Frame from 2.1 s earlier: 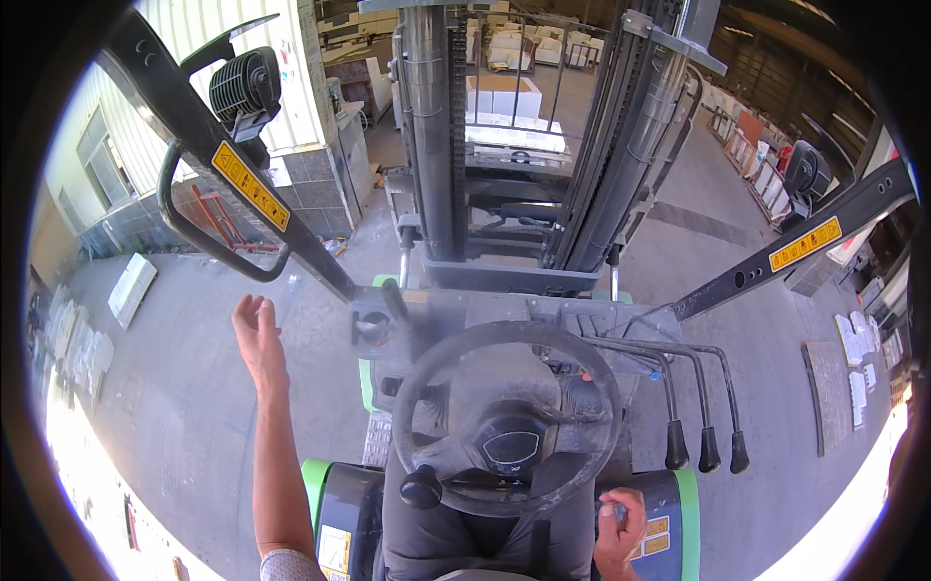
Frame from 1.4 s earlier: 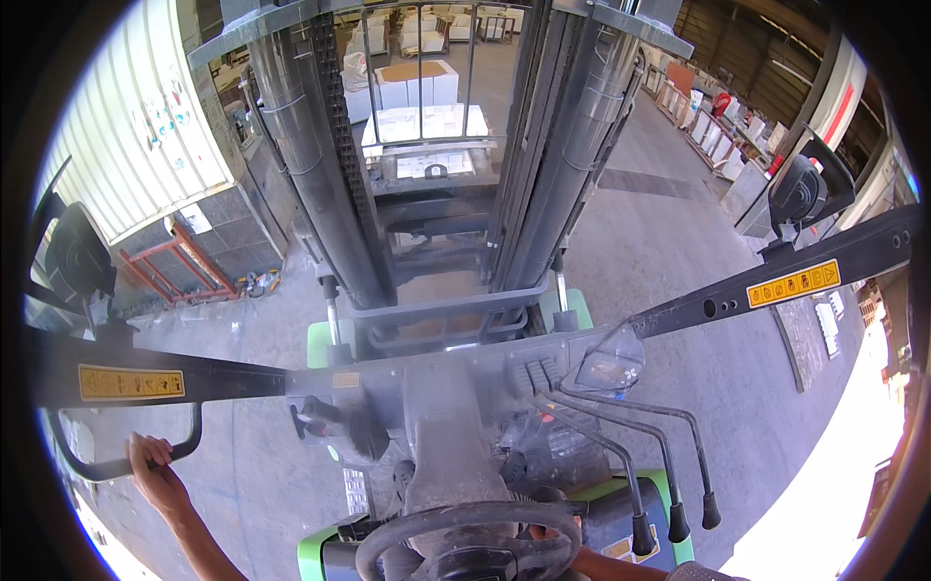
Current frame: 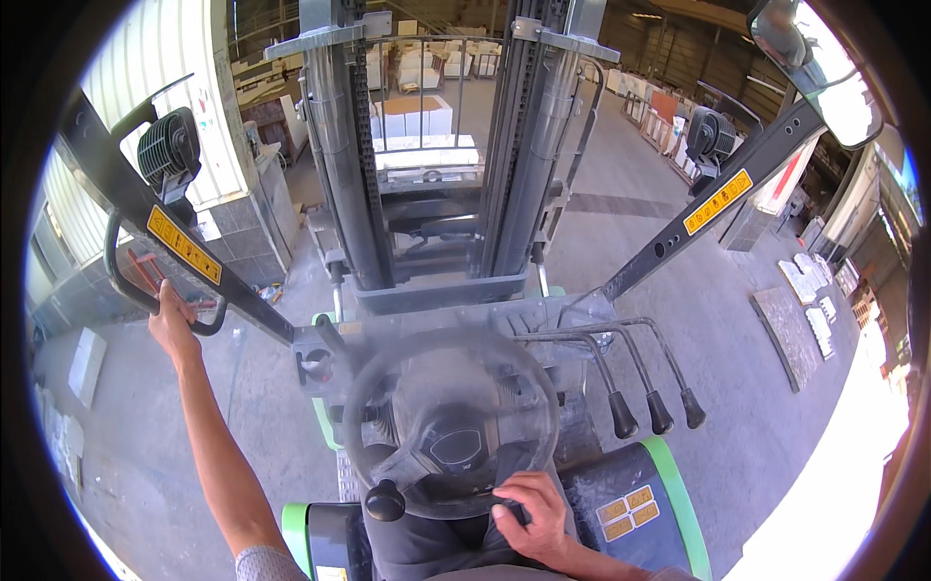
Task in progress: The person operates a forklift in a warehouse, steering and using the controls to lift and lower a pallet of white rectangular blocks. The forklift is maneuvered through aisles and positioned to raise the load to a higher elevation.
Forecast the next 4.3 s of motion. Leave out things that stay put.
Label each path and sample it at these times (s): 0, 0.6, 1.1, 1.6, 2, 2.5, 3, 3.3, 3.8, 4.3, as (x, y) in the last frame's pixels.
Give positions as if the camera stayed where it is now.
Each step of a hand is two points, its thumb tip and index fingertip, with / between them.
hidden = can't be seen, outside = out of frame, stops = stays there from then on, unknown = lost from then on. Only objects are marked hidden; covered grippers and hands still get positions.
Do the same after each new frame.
right hand: (495, 504)/(498, 492) (366, 519)/(362, 507) (471, 519)/(474, 514) (528, 407)/(534, 401) (456, 352)/(462, 343) (461, 357)/(469, 345) (461, 355)/(471, 339) stops

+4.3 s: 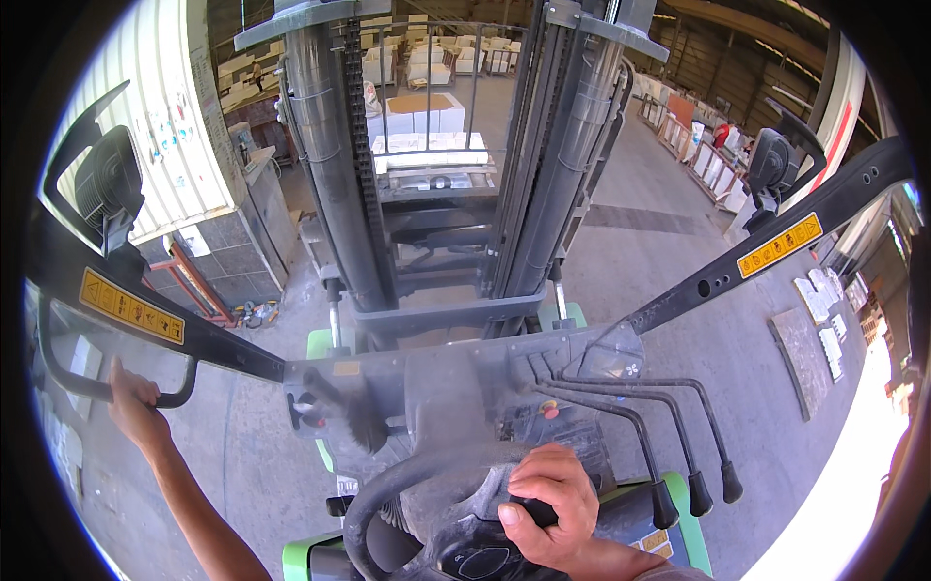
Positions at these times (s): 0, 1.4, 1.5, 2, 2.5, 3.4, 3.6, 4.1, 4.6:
black steering wheel with knob: (468, 546) (468, 519) (469, 526) (475, 542) (474, 544) (474, 545) (474, 543) (468, 517) (473, 533)
left hand: (114, 360)/(130, 388) (116, 369)/(127, 397) (117, 369)/(128, 397) (251, 481)/(253, 462) (345, 507)/(343, 512) (348, 521)/(351, 528) (346, 518)/(352, 529) (342, 517)/(351, 529) (353, 519)/(355, 529)
right hand: (494, 503)/(515, 486) (498, 500)/(515, 478) (498, 509)/(514, 484) (504, 513)/(527, 490) (504, 509)/(531, 491) (501, 510)/(531, 493) (504, 510)/(533, 490) outside (358, 547)/(366, 545)

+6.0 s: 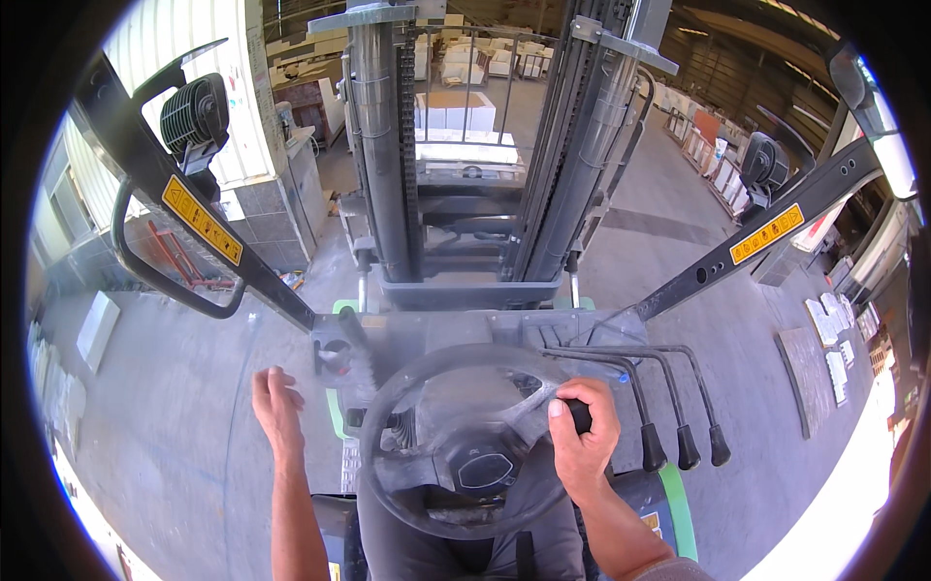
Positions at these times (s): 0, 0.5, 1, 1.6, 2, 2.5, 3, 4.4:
black steering wheel with knob: (474, 447) (463, 469) (487, 480) (478, 459) stops
bent control lever with black grip: (698, 372) (698, 372) (698, 372) (698, 372) (698, 372) (698, 372) (698, 372) (706, 330)
left hand: (282, 372)/(293, 379) (202, 298)/(212, 303) (230, 310)/(231, 315) (247, 305)/(252, 298) (239, 313)/(238, 313) (223, 283)/(229, 298) (204, 263)/(210, 290) (196, 262)/(204, 289)
right hand: (548, 406)/(560, 392) (572, 421)/(573, 412) (615, 419)/(611, 414) (614, 409)/(600, 406) (632, 408)/(628, 406) (711, 480)/(716, 481) (724, 464)/(724, 456) (744, 381)/(741, 380)

